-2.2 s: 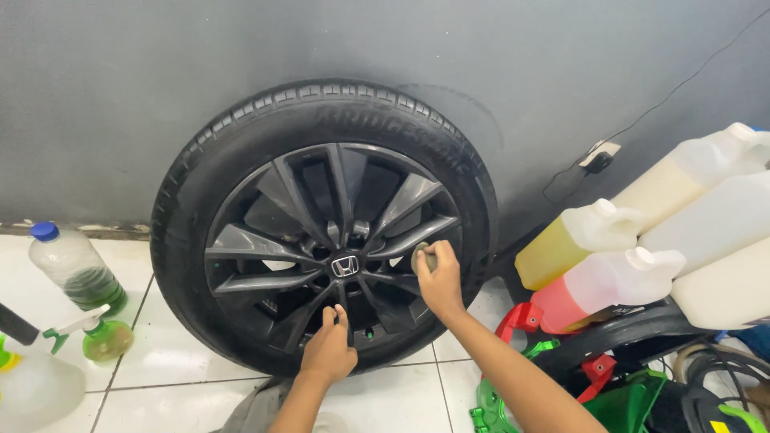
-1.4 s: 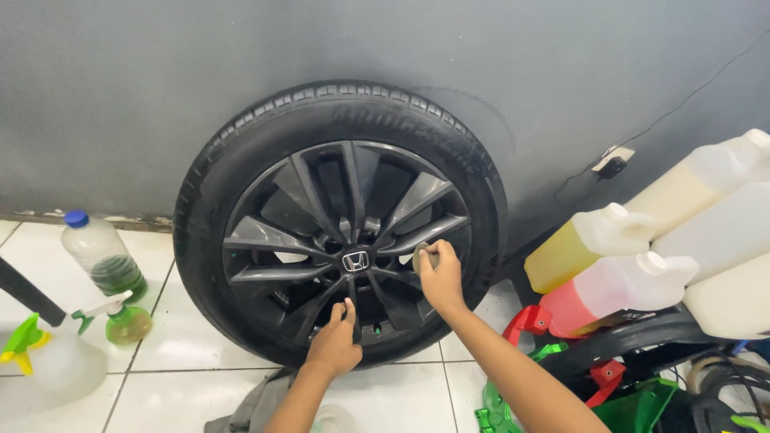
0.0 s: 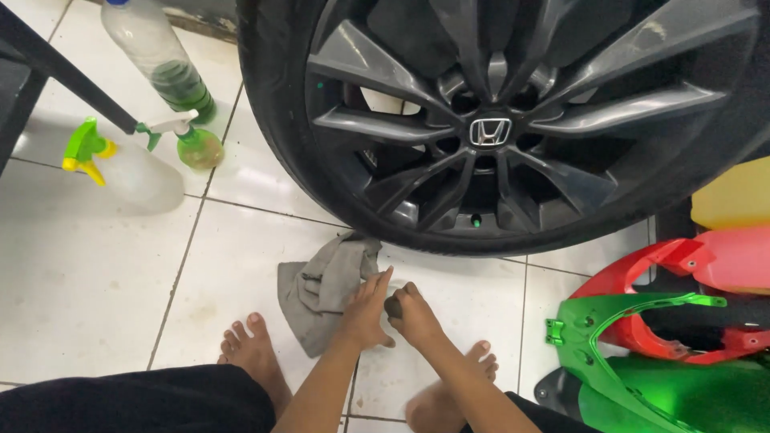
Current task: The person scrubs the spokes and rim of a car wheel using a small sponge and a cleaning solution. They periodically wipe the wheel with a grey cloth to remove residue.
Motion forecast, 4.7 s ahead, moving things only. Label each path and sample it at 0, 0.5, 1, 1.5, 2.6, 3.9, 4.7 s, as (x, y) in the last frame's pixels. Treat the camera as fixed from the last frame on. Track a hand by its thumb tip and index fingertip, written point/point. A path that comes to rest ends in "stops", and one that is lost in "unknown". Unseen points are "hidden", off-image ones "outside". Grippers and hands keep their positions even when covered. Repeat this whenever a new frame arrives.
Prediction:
small grey-green sponge: (393, 307) (397, 311) (393, 316) (395, 314) (393, 313) (447, 274) (645, 134)
left hand: (392, 346)/(391, 270) (389, 337)/(395, 278) (388, 336)/(397, 280) (390, 336)/(397, 278) (390, 336)/(398, 279) (372, 324)/(388, 272) (429, 188)/(454, 166)
right hand: (395, 320)/(395, 301) (398, 319)/(394, 311) (393, 323)/(390, 316) (396, 321)/(392, 316) (392, 322)/(387, 316) (446, 266)/(434, 254) (652, 118)/(654, 96)

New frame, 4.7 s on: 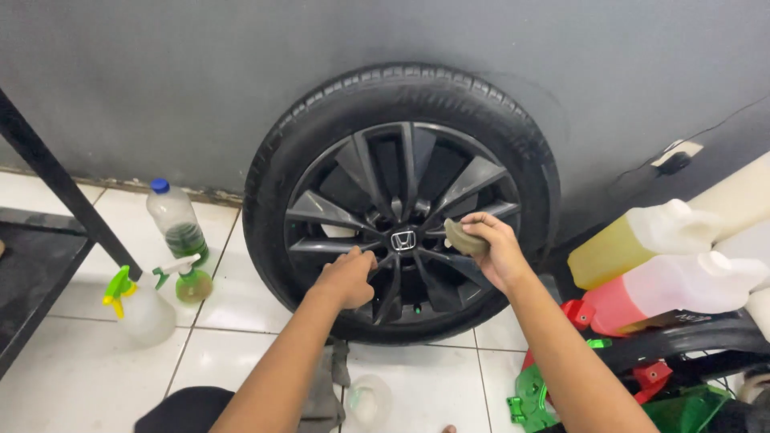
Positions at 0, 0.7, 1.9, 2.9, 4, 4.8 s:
small grey-green sponge: (464, 238) (469, 194) (466, 192) (451, 194) (441, 207) (432, 211)
left hand: (359, 288)/(373, 273) (362, 289)/(363, 258) (350, 279)/(362, 255) (349, 273)/(359, 254) stops
right hand: (462, 230)/(462, 220) (467, 194)/(465, 186) (465, 199)/(463, 190) (449, 201)/(447, 193) (441, 219)/(437, 218) (431, 221)/(428, 217)

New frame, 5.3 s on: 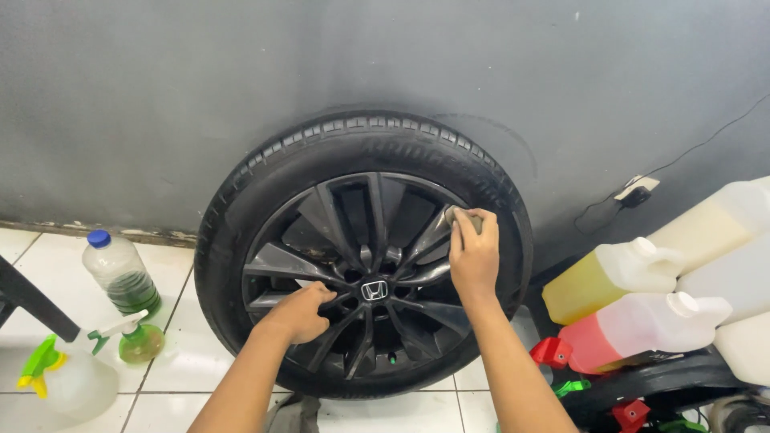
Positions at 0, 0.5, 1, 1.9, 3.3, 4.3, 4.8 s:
small grey-green sponge: (461, 220) (434, 239) (421, 250) (449, 218) (448, 242) (460, 221) (419, 246)
right hand: (461, 226)/(456, 214) (427, 242)/(427, 235) (418, 255)/(415, 249) (446, 225)/(449, 214) (442, 246)/(446, 237) (460, 226)/(462, 218) (414, 254)/(408, 247)

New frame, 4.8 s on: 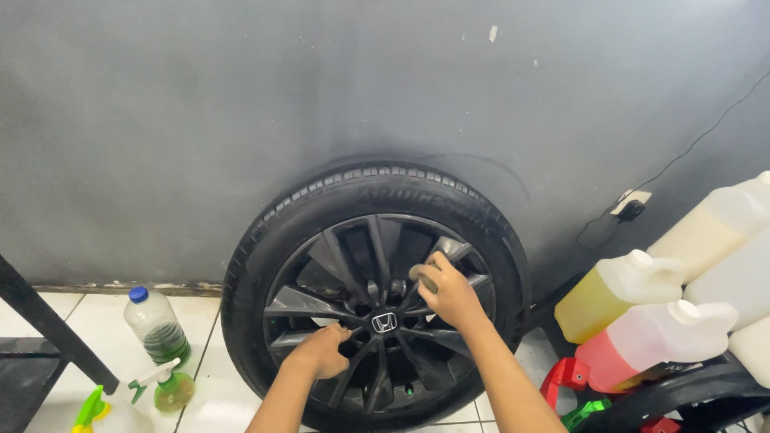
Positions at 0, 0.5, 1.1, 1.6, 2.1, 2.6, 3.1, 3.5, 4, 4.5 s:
small grey-green sponge: (422, 275) (435, 252) (418, 288) (437, 259) (442, 266) (429, 274) (457, 255) (456, 247) (445, 243) (428, 237)
left hand: (335, 360)/(348, 330) (333, 362)/(348, 330) (334, 360)/(348, 330) (336, 361)/(347, 329) (335, 360)/(347, 330) (335, 361)/(347, 330) (337, 361)/(347, 329) (335, 360)/(347, 329) (353, 320)/(341, 287) (354, 323)/(342, 287)
right hand: (419, 283)/(412, 278) (433, 260)/(430, 257) (420, 294)/(414, 295) (436, 265)/(432, 258) (439, 274)/(433, 265) (427, 277)/(428, 274) (454, 255)/(457, 254) (453, 247)/(454, 245) (443, 243)/(445, 240) (428, 232)/(426, 233)

